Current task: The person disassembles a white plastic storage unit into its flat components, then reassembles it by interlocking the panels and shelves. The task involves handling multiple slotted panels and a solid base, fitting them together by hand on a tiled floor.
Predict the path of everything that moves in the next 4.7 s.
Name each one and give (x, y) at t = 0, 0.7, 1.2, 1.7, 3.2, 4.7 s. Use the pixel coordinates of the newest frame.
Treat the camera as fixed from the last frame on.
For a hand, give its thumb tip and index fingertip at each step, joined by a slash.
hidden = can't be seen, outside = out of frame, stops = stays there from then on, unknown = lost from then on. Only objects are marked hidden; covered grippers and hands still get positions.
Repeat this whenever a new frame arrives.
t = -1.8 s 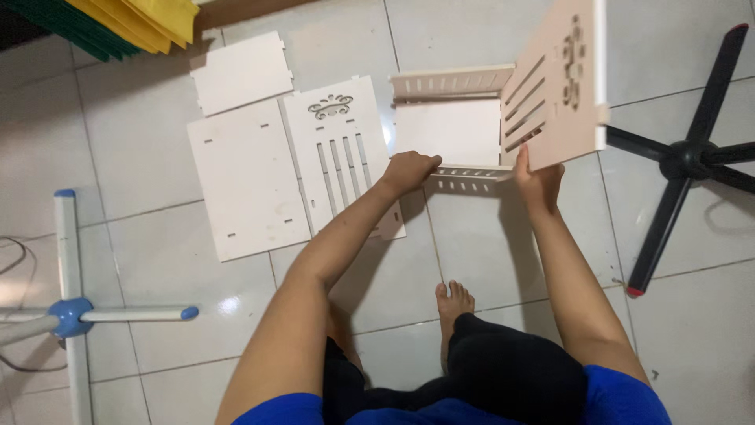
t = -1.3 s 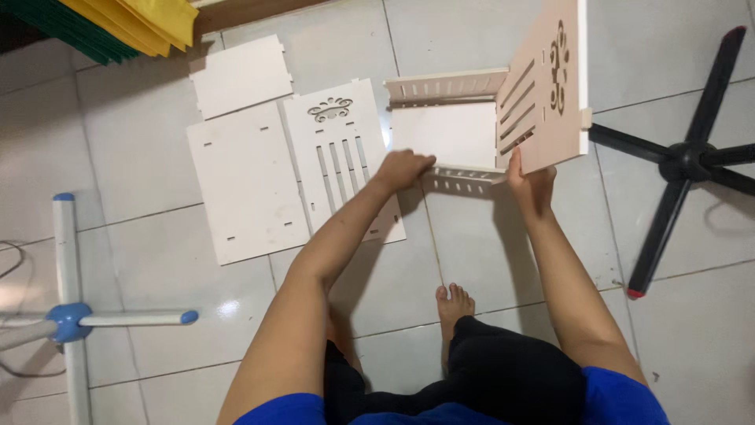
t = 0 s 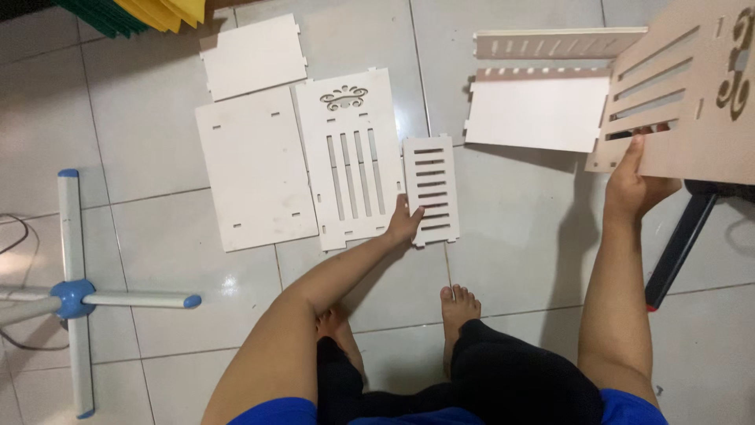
large white slotted panel with ornament: (678, 97) (665, 115) (579, 144) (573, 152) (555, 147) (587, 133)
narrow white slatted panel: (432, 190) (436, 221) stops
narrow white slatted panel: (554, 45) (511, 83) (468, 137) (471, 134) (463, 133) (415, 76)
small solid white shelf panel: (537, 111) (500, 146) (454, 193) (451, 189) (458, 181) (440, 180)
left hand: (425, 207)/(416, 195) (436, 154)/(421, 109) (432, 141)/(433, 139) (421, 140)/(427, 137) (415, 146)/(429, 127) (440, 144)/(408, 158)
right hand: (643, 136)/(656, 119) (617, 172)/(661, 157) (544, 200)/(565, 188) (534, 204)/(555, 194) (533, 195)/(557, 184) (545, 186)/(562, 177)

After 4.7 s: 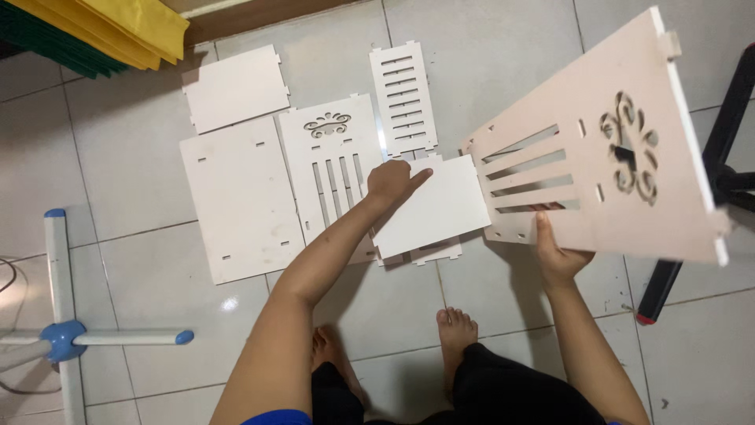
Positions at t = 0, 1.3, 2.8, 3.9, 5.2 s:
large white slotted panel with ornament: (578, 159) (552, 165) (530, 165) (503, 154) (494, 154)
small solid white shelf panel: (434, 207) (391, 250) (307, 66) (326, 24) (305, 84)
left hand: (431, 172)/(401, 186) (388, 196)/(358, 214) (277, 70)/(288, 38) (349, 93)/(360, 43) (367, 221)/(363, 182)
right hand: (540, 213)/(556, 204) (503, 239)/(521, 219) (580, 229)/(574, 247) (537, 205)/(554, 203) (433, 262)/(441, 215)

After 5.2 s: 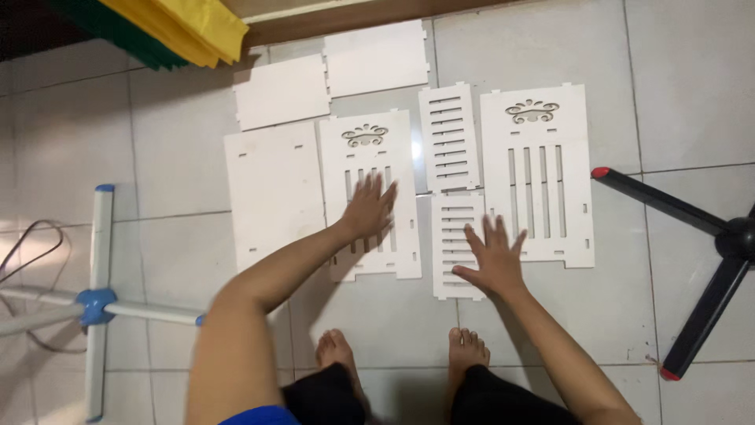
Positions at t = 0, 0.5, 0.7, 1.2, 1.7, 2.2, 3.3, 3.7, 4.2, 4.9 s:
large white slotted panel with ornament: (370, 195) (370, 195) (370, 195) (370, 195) (370, 188) (344, 162) (267, 203) (275, 194) (286, 193) (293, 192)
narrow white slatted panel: (457, 246) (457, 246) (457, 246) (457, 246) (457, 246) (457, 246) (450, 230) (451, 221) (416, 232) (409, 232)
left hand: (393, 218)/(395, 179) (301, 270)/(278, 240) (297, 258)/(281, 231) (285, 248)/(270, 234) (338, 223)/(333, 219) (313, 219)/(297, 182) (272, 246)/(273, 241) (292, 249)/(287, 239) (314, 246)/(308, 234) (327, 251)/(320, 229)
right hand: (454, 268)/(469, 223) (449, 266)/(455, 230) (456, 271)/(450, 238) (453, 252)/(449, 233) (404, 214)/(431, 208) (404, 190)/(412, 187) (423, 207)/(475, 178) (422, 226)/(476, 189) (398, 264)/(391, 201) (389, 239)/(377, 223)

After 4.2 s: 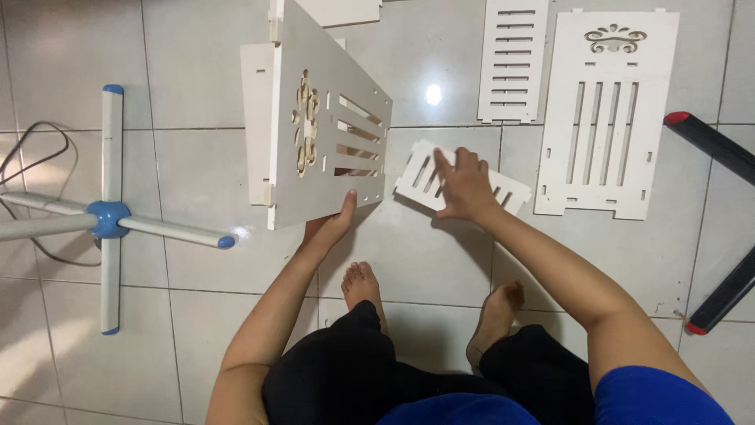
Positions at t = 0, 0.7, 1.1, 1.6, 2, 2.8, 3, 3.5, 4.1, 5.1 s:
large white slotted panel with ornament: (330, 130) (340, 129) (333, 129) (337, 129) (339, 128) (344, 129) (340, 126) (398, 125) (335, 122) (385, 170)
narrow white slatted panel: (460, 187) (452, 186) (449, 188) (446, 192) (444, 194) (445, 202) (445, 203) (449, 212) (467, 195) (457, 224)
left hand: (355, 193)/(347, 180) (369, 199)/(361, 175) (365, 197)/(346, 163) (367, 196)/(349, 168) (369, 196)/(359, 182) (366, 193)/(363, 188) (366, 193)/(364, 191) (374, 192)/(372, 180) (368, 190)/(372, 190) (397, 231)/(398, 226)
right hand: (438, 219)/(438, 149) (431, 191)/(420, 173) (429, 195)/(417, 180) (422, 200)/(412, 183) (418, 200)/(407, 183) (414, 206)/(406, 186) (412, 207)/(406, 188) (413, 212)/(408, 196) (418, 202)/(407, 188) (422, 226)/(430, 217)

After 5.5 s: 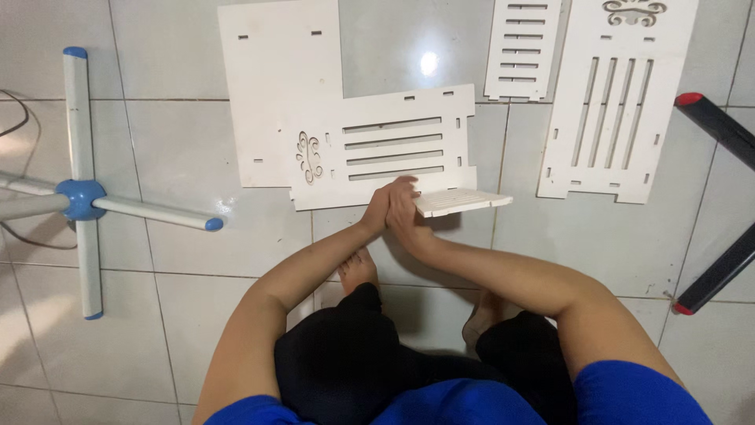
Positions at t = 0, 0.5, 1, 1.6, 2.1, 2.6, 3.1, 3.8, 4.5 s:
narrow white slatted panel: (460, 201) (454, 183) (426, 151) (450, 168) (453, 202) (457, 223) (457, 227) (454, 219) (456, 195)
left hand: (411, 193)/(416, 179) (416, 199)/(419, 190) (416, 185)/(416, 182) (419, 190)/(421, 180) (411, 196)/(417, 188) (409, 203)/(415, 199) stops
right hand: (410, 216)/(411, 206) (470, 203)/(485, 177) (462, 204)/(480, 165) (465, 185)/(467, 178) (465, 196)/(463, 186) (472, 198)/(463, 188) (471, 194)/(465, 185) (472, 193)/(465, 187) (466, 195)/(463, 189)

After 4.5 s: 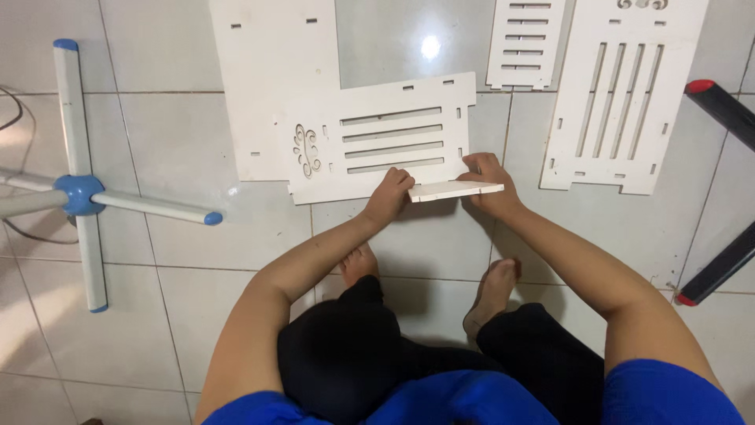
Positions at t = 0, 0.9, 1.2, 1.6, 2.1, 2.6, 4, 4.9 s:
large white slotted panel with ornament: (381, 138) (376, 140) (378, 143) (386, 138) (411, 227) (389, 232) (381, 229) (384, 226)
narrow white slatted panel: (453, 189) (450, 162) (510, 114) (606, 2) (474, 129) (454, 176) (454, 211) (447, 209)
left hand: (403, 194)/(411, 187) (393, 210)/(390, 167) (382, 193)/(381, 173) (362, 153)/(381, 133) (410, 164)/(406, 163) (406, 180)/(413, 178) (402, 163)/(409, 164) (412, 170)/(409, 166)
right hand: (463, 189)/(460, 183) (461, 197)/(462, 184) (488, 180)/(491, 174) (557, 107)/(558, 93) (518, 168)/(504, 177) (488, 192)/(483, 197) (498, 187)/(487, 190) (496, 183)/(488, 186)

